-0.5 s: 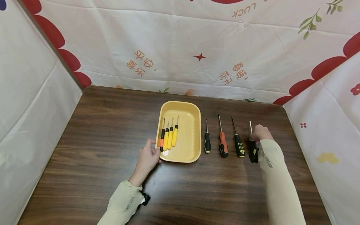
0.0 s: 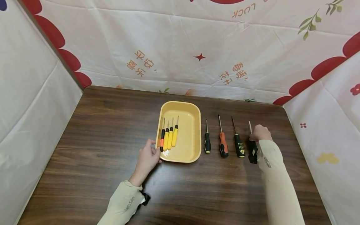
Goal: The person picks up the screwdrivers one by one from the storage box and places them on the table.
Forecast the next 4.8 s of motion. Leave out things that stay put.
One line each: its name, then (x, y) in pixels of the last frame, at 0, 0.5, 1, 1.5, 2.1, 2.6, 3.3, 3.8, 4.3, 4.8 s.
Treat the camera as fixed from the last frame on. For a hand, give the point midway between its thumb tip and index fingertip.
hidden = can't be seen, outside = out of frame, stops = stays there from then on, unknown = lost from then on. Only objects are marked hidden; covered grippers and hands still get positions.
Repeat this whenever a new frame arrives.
right hand: (258, 139) (257, 138) (257, 138) (257, 138) (257, 139) (257, 139) (258, 139) (257, 138) (253, 128) (231, 125)

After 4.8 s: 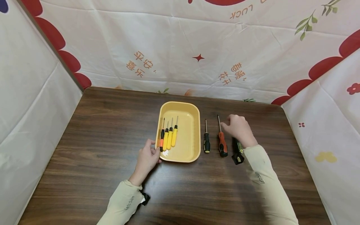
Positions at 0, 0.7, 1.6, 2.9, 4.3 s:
left hand: (164, 146) (164, 146) (164, 146) (165, 146) (174, 117)
right hand: (230, 125) (207, 140) (206, 144) stops

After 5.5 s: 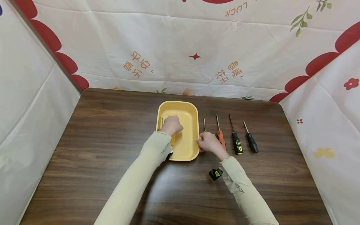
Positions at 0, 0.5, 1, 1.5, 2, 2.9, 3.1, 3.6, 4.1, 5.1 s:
small yellow screwdriver: (174, 136) (176, 134) (177, 133) (178, 133) (178, 133) (179, 127) (178, 126) (167, 123) (149, 123) (140, 130)
left hand: (183, 127) (183, 129) (184, 130) (184, 129) (184, 130) (184, 129) (182, 127) (171, 125) (154, 126) (145, 133)

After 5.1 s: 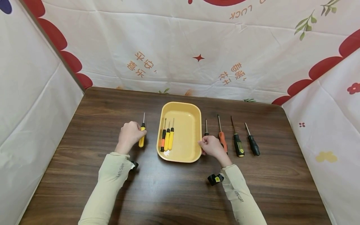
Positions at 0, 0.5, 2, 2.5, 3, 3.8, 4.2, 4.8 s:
small yellow screwdriver: (143, 129) (147, 132) (150, 133) stops
left hand: (147, 133) (151, 135) (154, 137) stops

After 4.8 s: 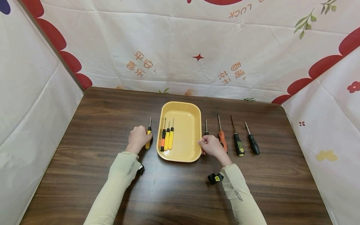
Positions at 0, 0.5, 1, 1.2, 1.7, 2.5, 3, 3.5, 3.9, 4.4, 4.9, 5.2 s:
left hand: (154, 137) (155, 137) (152, 134) (152, 131) (159, 123) (177, 121) (179, 124) (180, 126) stops

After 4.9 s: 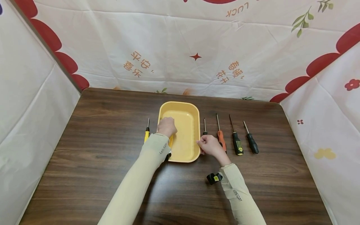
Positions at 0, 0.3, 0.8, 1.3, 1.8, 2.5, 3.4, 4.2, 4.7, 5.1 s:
small yellow screwdriver: (172, 137) (172, 137) (173, 137) (173, 137) (173, 136) (172, 133) (172, 131) (166, 128) (158, 127) (151, 126)
left hand: (179, 128) (178, 129) (178, 132) (178, 132) (179, 132) (179, 129) (179, 128) (173, 128) (165, 126) (157, 127)

